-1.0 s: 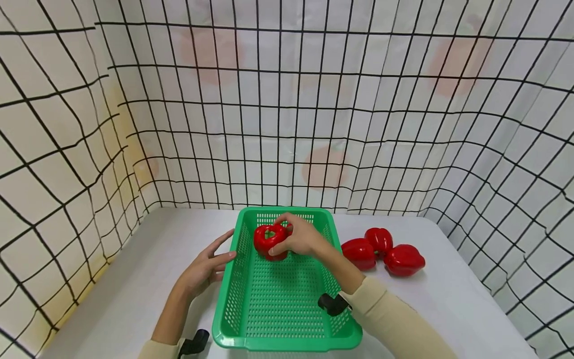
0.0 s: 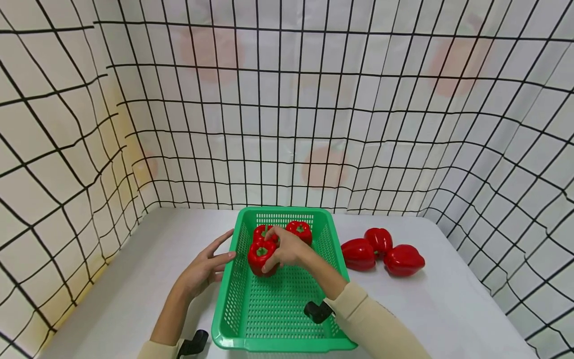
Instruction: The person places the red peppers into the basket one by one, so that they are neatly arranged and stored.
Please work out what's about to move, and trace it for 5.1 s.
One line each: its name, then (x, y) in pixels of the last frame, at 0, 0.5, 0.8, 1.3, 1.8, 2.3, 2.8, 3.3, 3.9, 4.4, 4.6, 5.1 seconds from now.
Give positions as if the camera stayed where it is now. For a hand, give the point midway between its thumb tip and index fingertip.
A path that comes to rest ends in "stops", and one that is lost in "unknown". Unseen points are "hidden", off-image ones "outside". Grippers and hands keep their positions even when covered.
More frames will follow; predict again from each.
right hand: (268, 254) (269, 256) (270, 256) (271, 257) (271, 259) (271, 260) (271, 262) (270, 261) (270, 256) (278, 250) (287, 248) (309, 242)

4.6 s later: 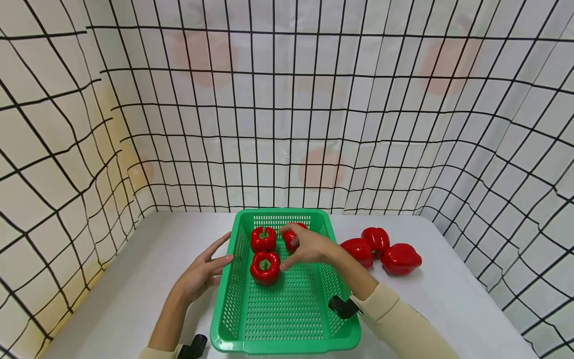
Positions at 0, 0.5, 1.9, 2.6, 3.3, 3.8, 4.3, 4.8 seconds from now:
right hand: (284, 248) (306, 242) (393, 238) (416, 242) (416, 252) (410, 254) (407, 254) (404, 257)

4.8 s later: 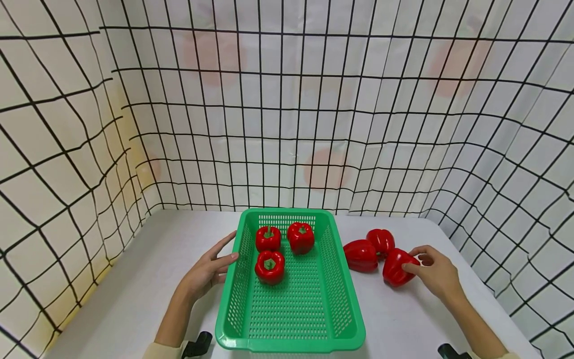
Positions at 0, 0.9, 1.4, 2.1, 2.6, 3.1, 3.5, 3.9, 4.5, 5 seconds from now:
red bell pepper: (400, 267) (395, 272) (393, 272) (390, 275) (391, 275) (390, 265) (384, 254) (375, 239) (355, 229) (332, 231)
right hand: (410, 259) (405, 261) (403, 266) (393, 268) (394, 267) (392, 258) (386, 246) (377, 231) (357, 219) (335, 223)

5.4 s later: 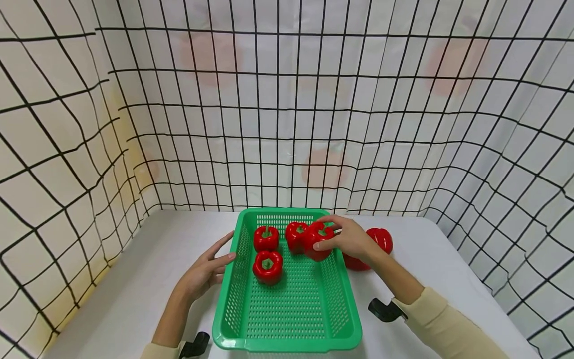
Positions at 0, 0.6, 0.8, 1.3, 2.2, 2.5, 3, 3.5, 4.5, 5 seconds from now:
red bell pepper: (317, 241) (307, 250) (306, 252) (305, 255) (303, 260) stops
right hand: (320, 233) (309, 243) (308, 245) (305, 251) (303, 258) (302, 257) (301, 257) (301, 256) (305, 252) (317, 241)

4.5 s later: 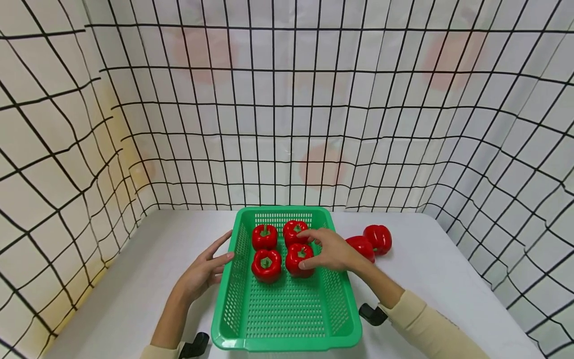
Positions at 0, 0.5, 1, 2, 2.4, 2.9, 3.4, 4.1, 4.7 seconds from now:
right hand: (303, 251) (315, 239) (339, 225) (371, 240) (369, 244) (368, 248) stops

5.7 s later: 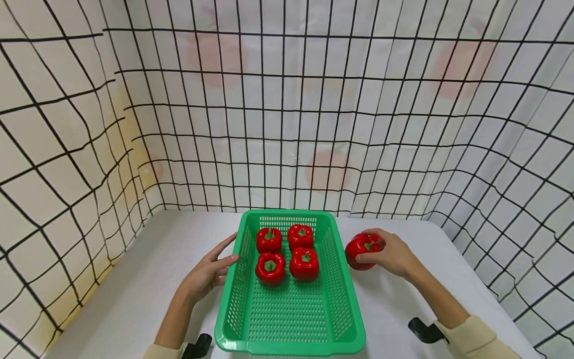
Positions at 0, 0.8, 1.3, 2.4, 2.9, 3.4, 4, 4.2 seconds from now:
red bell pepper: (362, 251) (363, 236) (346, 231) (293, 245) (275, 269) (270, 283) (268, 292) (268, 294)
right hand: (364, 245) (362, 230) (345, 226) (291, 242) (275, 263) (267, 278) (263, 290) (263, 291)

